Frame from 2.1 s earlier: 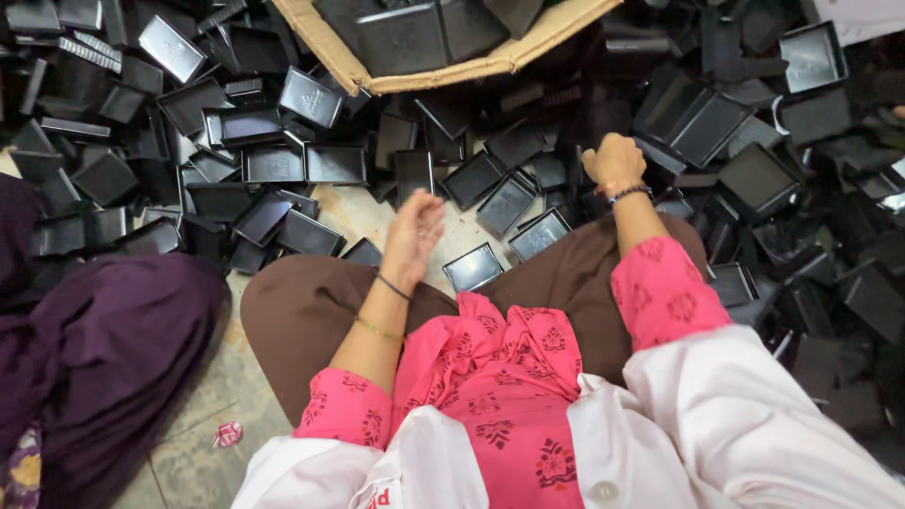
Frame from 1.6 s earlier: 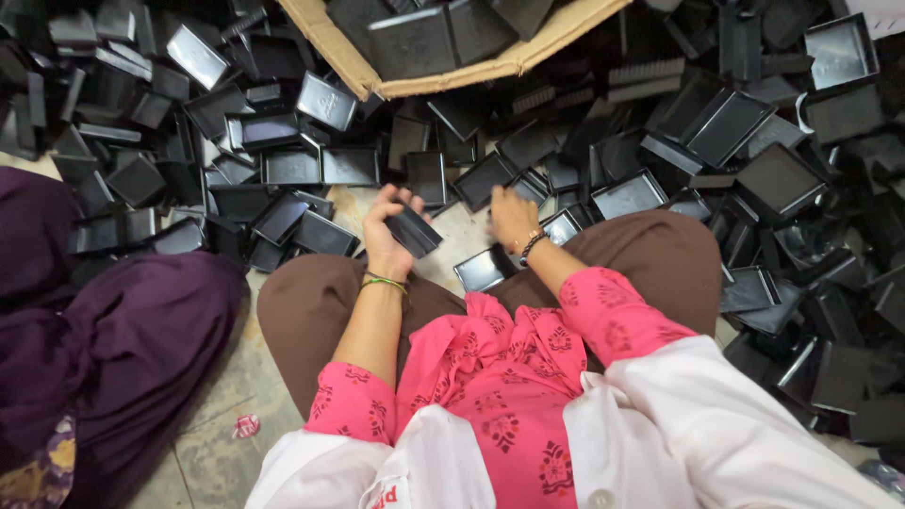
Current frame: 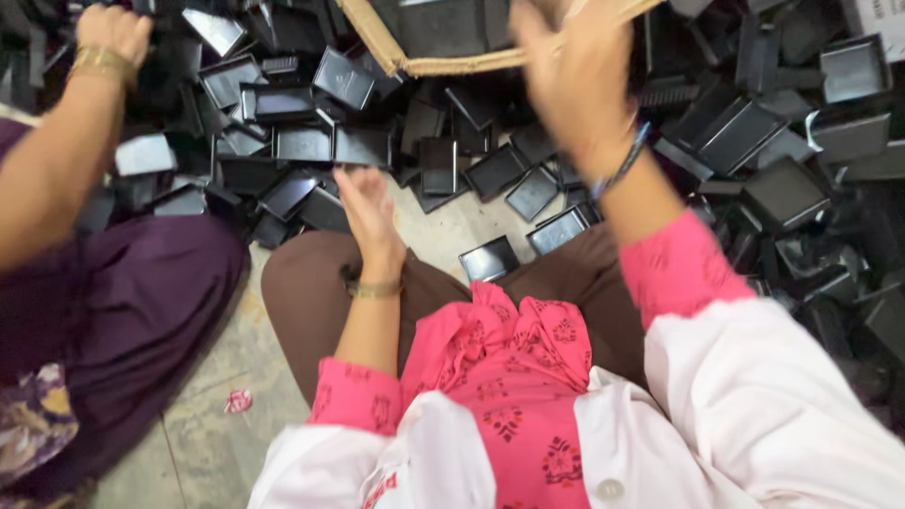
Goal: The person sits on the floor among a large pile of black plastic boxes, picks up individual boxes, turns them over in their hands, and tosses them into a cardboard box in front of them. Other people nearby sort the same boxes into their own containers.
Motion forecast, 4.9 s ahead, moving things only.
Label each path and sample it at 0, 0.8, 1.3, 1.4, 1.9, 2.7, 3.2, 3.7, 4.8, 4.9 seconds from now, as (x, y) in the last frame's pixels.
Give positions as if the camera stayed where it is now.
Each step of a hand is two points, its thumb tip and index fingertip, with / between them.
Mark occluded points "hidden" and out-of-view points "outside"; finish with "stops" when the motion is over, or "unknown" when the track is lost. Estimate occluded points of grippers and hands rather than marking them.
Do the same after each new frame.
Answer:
black plastic box half: (533, 194) (442, 221) (476, 243) (475, 241) (478, 231) hidden hidden hidden hidden hidden
black plastic box lid: hidden hidden (501, 185) (499, 188) (466, 204) hidden hidden hidden hidden hidden
black plastic box half: hidden hidden hidden hidden hidden (546, 169) (443, 203) (525, 220) (684, 183) (670, 186)
black plastic box lid: hidden hidden hidden hidden hidden hidden hidden (588, 186) (688, 192) (674, 195)
left hand: (338, 171)/(368, 167) (435, 195)/(429, 181) (483, 182)/(472, 204) (460, 178)/(463, 193) (471, 186)/(466, 164) (449, 193)/(447, 187) (442, 186)/(429, 169) (539, 165)/(543, 167) (702, 165)/(676, 142) (689, 190)/(670, 151)
right hand: (511, 76)/(525, 70) (552, 161)/(554, 160) (495, 212)/(513, 174) (490, 223)/(507, 184) (486, 229)/(488, 196) (526, 188)/(526, 184) (606, 175)/(620, 133) (581, 218)/(608, 188) (660, 234)/(706, 196) (656, 238)/(690, 204)

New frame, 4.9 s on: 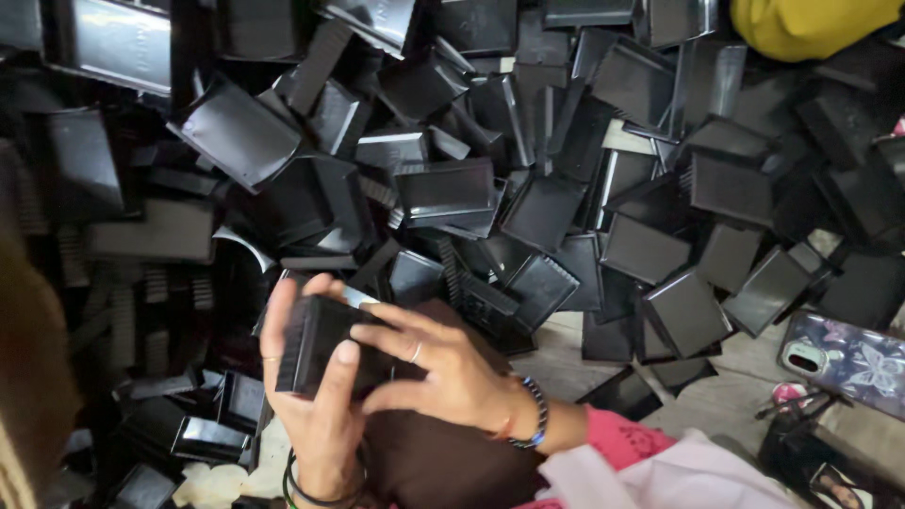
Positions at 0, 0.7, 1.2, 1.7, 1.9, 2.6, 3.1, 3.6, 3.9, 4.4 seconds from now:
black plastic box: hidden (431, 178) (248, 330) (308, 322) (291, 336) (270, 396) (269, 387) hidden hidden hidden
black plastic box: hidden hidden hidden hidden hidden hidden hidden (401, 130) (398, 140) (277, 366)
right hand: (374, 394)/(370, 322) (444, 192)/(443, 138) (327, 235)/(341, 223) (323, 437)/(303, 397) (277, 474)/(266, 403) outside/(228, 508) (276, 466)/(256, 412) (407, 162)/(422, 114) (419, 148)/(435, 114) (354, 193)/(353, 184)

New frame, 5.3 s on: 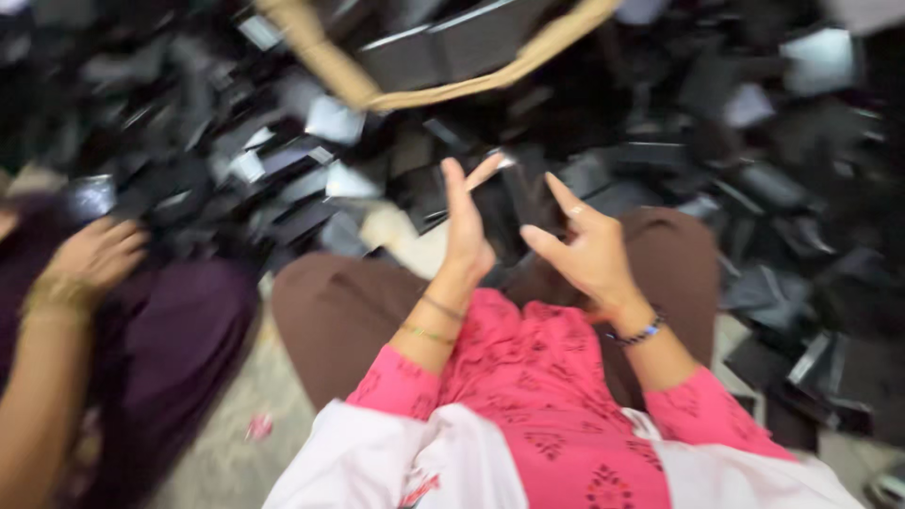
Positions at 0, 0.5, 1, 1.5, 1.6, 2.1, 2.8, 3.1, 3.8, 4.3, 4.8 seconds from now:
black plastic box: (506, 212) (485, 229) hidden hidden hidden hidden hidden hidden hidden hidden hidden
black plastic box: hidden hidden hidden (542, 150) (490, 202) (411, 256) (498, 211) (488, 238) hidden hidden hidden
black plastic box: hidden hidden hidden hidden hidden hidden hidden hidden hidden (468, 253) (500, 237)
left hand: (453, 171)/(503, 162) (485, 207)/(476, 174) (375, 195)/(378, 190) (450, 202)/(455, 202) (456, 209)/(461, 199) (409, 207)/(415, 213) (449, 165)/(493, 171) (447, 183)/(475, 193) (461, 201)/(434, 169) (447, 207)/(462, 203) (483, 197)/(504, 213)
right hand: (524, 237)/(544, 180) (499, 263)/(501, 212) (500, 100)/(508, 100) (542, 166)/(555, 166) (504, 203)/(509, 208) (471, 206)/(474, 196) (511, 246)/(521, 205) (509, 280)/(525, 250) (626, 164)/(642, 148) (599, 124)/(622, 129) (518, 275)/(521, 243)

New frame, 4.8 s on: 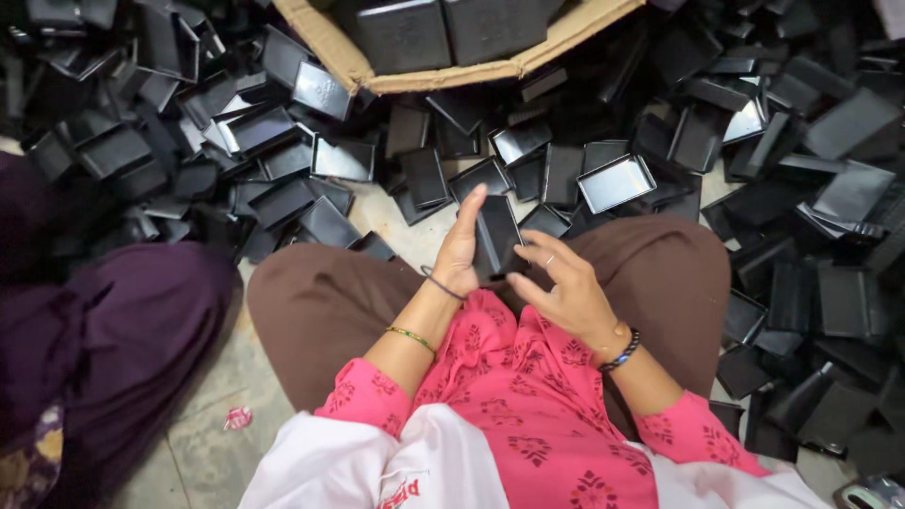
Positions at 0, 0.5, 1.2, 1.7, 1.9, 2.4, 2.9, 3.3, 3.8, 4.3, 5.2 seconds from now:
black plastic box half: hidden hidden hidden (580, 155) (605, 154) (429, 237) (459, 252) (452, 246) (445, 242) hidden hidden
ribbed black plastic box lid: hidden hidden hidden hidden hidden hidden (471, 216) (466, 215) (446, 237) hidden hidden
black plastic box half: hidden hidden hidden hidden hidden hidden hidden hidden (467, 226) (467, 226) (411, 249)
black plastic box lid: hidden hidden hidden hidden hidden hidden hidden hidden (531, 234) (531, 234) (464, 207)
left hand: (481, 189)/(502, 207) (451, 186)/(493, 165) unknown
right hand: (514, 281)/(520, 248) (498, 264)/(512, 224) (530, 183)/(560, 144) (555, 173)/(562, 137) (593, 157)/(602, 127) (467, 247)/(476, 205) (479, 229)/(489, 205) (459, 231)/(470, 205) (450, 275)/(460, 235) unknown

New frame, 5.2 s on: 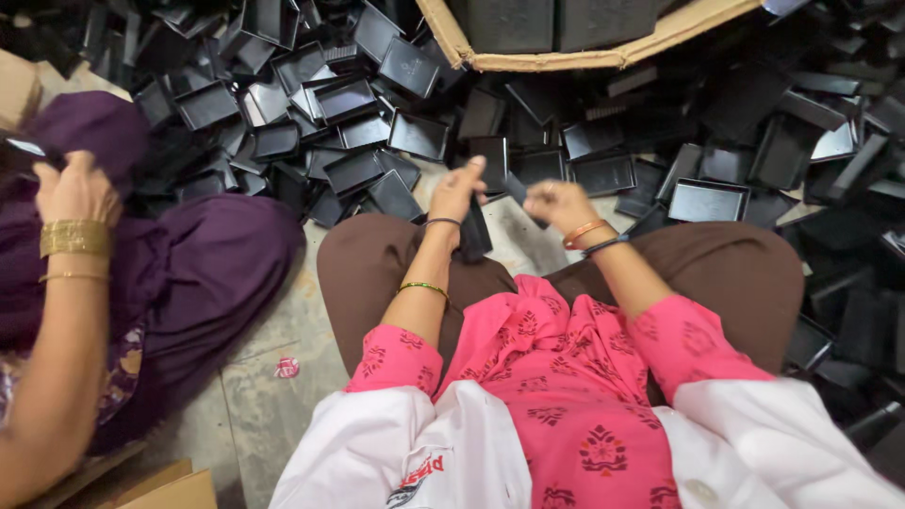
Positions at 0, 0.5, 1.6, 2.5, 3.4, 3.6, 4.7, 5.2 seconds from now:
black plastic box half: (474, 230) (507, 219) (535, 185) hidden hidden hidden hidden hidden
black plastic box lid: (523, 198) (541, 192) (535, 182) hidden hidden hidden hidden hidden
black plastic box half: hidden hidden hidden hidden (485, 221) (487, 221) (511, 222) (527, 210)
left hand: (473, 164)/(480, 175) (467, 158)/(508, 166) (537, 213)/(534, 204) (412, 156)/(429, 155) (480, 184)/(470, 174) (487, 179)/(485, 179) (473, 167)/(520, 168) (523, 185)/(525, 161)
right hand: (532, 206)/(530, 196) (525, 233)/(551, 182) (568, 214)/(557, 194) (601, 55)/(602, 50) (678, 131)/(693, 87) (659, 134)/(659, 109) (536, 234)/(552, 195) (546, 230)/(550, 195)

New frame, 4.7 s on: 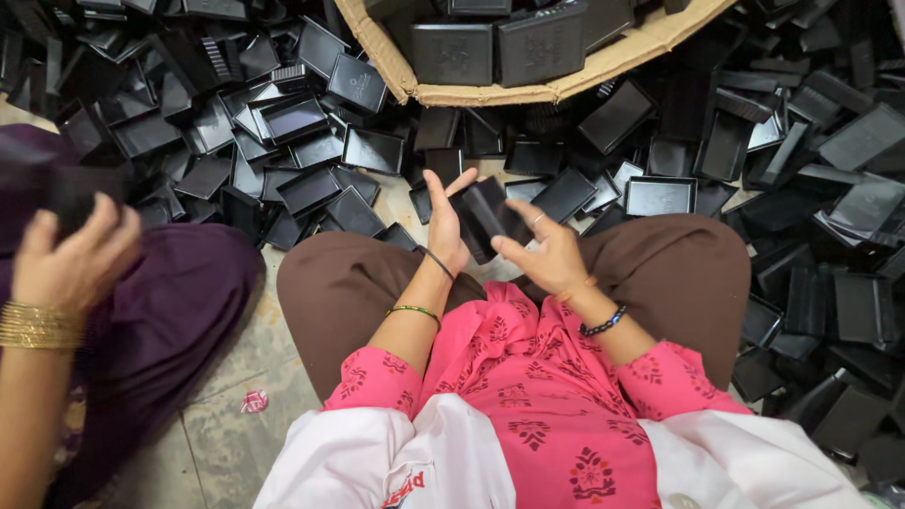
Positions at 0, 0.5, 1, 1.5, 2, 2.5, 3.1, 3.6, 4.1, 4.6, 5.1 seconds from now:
large open cardboard box: (523, 45) (523, 45) (523, 45) (523, 45) (523, 45) (545, 47) outside (487, 5) (468, 14) stops
black plastic box half: (474, 229) (487, 217) hidden hidden hidden hidden hidden hidden hidden hidden hidden
black plastic box half: hidden hidden hidden (479, 216) (465, 257) (475, 137) (461, 121) (405, 181) (382, 179) (432, 257) (450, 226)
closed black plastic box: hidden hidden hidden hidden (514, 237) (549, 149) hidden hidden hidden hidden hidden
ribbed black plastic box lid: hidden hidden hidden hidden hidden hidden hidden hidden hidden (514, 96) (480, 186)
left hand: (431, 178)/(478, 175) (481, 192)/(481, 169) (392, 131)/(398, 112) (501, 231)/(462, 168) (476, 200)/(480, 213) (480, 61)/(486, 78) (476, 52)/(482, 67) (382, 86)/(420, 119) (336, 74)/(384, 100) (396, 172)/(444, 177) (385, 159)/(451, 142)
right hand: (498, 239)/(510, 200) (508, 235)/(508, 200) (533, 56)/(556, 40) (503, 215)/(501, 205) (521, 208)/(512, 202) (552, 124)/(550, 124) (491, 244)/(490, 186) (495, 215)/(499, 211) (530, 242)/(536, 223) (536, 133)/(540, 100) (482, 225)/(495, 165)

